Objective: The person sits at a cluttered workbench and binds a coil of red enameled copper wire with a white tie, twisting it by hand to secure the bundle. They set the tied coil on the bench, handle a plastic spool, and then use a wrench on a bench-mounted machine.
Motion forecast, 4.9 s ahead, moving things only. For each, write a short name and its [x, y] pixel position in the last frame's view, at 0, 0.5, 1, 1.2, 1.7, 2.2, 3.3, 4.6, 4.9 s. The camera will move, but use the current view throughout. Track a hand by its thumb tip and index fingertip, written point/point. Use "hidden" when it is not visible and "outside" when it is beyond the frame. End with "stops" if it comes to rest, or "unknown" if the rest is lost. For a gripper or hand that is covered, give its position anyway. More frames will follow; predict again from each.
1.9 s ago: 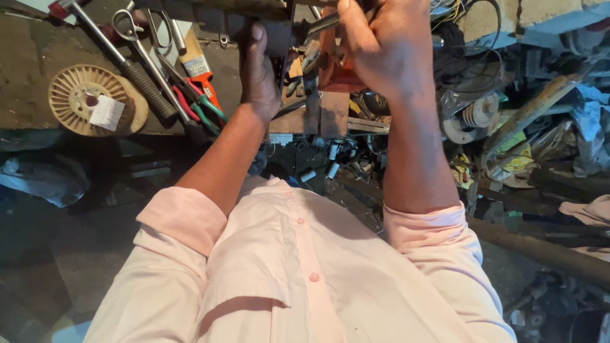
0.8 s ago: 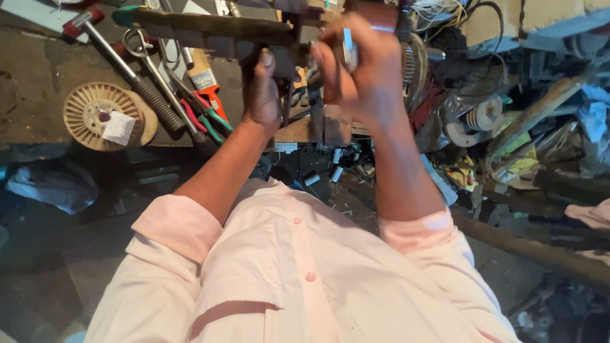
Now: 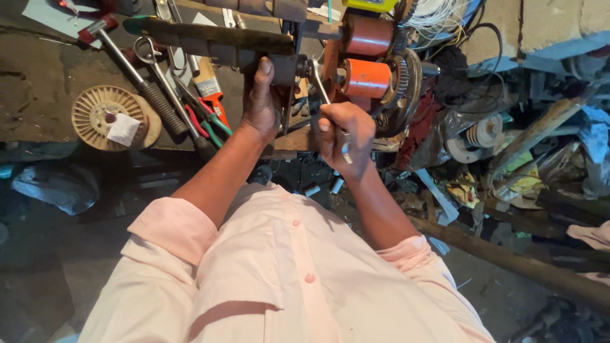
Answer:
steel open-ended wrench: [329, 107] [333, 24] [330, 98] [318, 108] [381, 25] [319, 104] [320, 104] outside [341, 82]
stepped cone coil-winding former: [234, 43] [235, 44] [236, 45] [235, 44] [237, 38] [236, 44] [236, 38] [244, 18] [238, 28]
left hand: [263, 63]/[287, 65] [268, 61]/[289, 59] [270, 62]/[293, 60] [269, 63]/[292, 60] [275, 62]/[295, 53] [272, 64]/[294, 62] [272, 54]/[296, 51] [288, 52]/[303, 42] [293, 68]/[301, 60]
right hand: [320, 115]/[327, 107] [330, 11]/[335, 14] [321, 108]/[330, 100] [307, 118]/[315, 109] [378, 13]/[376, 11] [309, 112]/[317, 107] [309, 107]/[318, 104] outside [335, 83]/[344, 76]

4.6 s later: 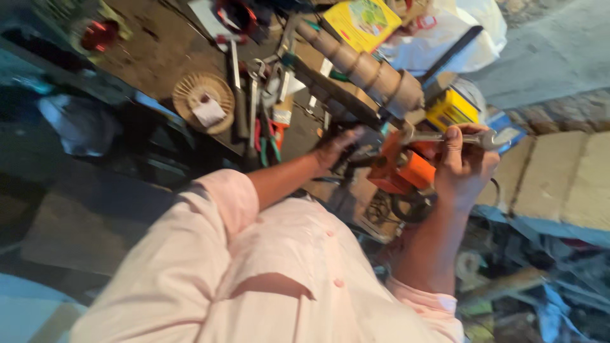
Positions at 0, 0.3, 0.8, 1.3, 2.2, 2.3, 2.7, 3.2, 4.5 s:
steel open-ended wrench: [457, 138] [404, 175] [384, 172] [428, 157] [378, 172] [381, 168] [415, 135] [381, 173] [399, 211]
stepped cone coil-winding former: [338, 95] [333, 100] [336, 106] [335, 106] [333, 105] [338, 107] [332, 107] [330, 106] [360, 110]
left hand: [358, 132]/[370, 131] [355, 144]/[360, 141] [357, 151]/[354, 137] [358, 153]/[358, 138] [353, 149]/[353, 135] [352, 149]/[351, 134] [351, 149]/[349, 140] [351, 148]/[343, 162] [378, 181]/[394, 163]
right hand: [447, 127]/[446, 129] [399, 173]/[407, 172] [373, 171]/[384, 169] [430, 159]/[434, 158] [365, 178]/[375, 176] [371, 175]/[381, 170] [408, 125]/[411, 129] [369, 176]/[379, 176] [398, 213]/[401, 209]

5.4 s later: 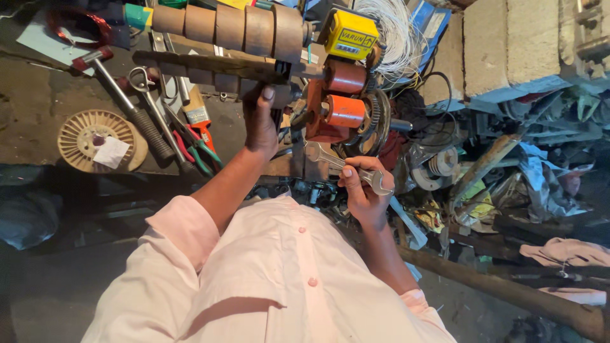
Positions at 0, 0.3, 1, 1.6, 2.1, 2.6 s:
steel open-ended wrench: [348, 168] [347, 165] [337, 163] [284, 138] [252, 123] [230, 128]
stepped cone coil-winding former: [229, 69] [227, 69] [240, 57] stops
left hand: [268, 90]/[280, 85] [268, 92]/[265, 77] [298, 167]/[280, 127] [320, 171]/[301, 114] [125, 216]/[122, 218] [111, 276]/[104, 285]
right hand: [347, 168]/[349, 162] [346, 165]/[348, 159] [337, 164]/[336, 159] [271, 168]/[264, 153] [272, 156]/[254, 138] [239, 181]/[227, 167]

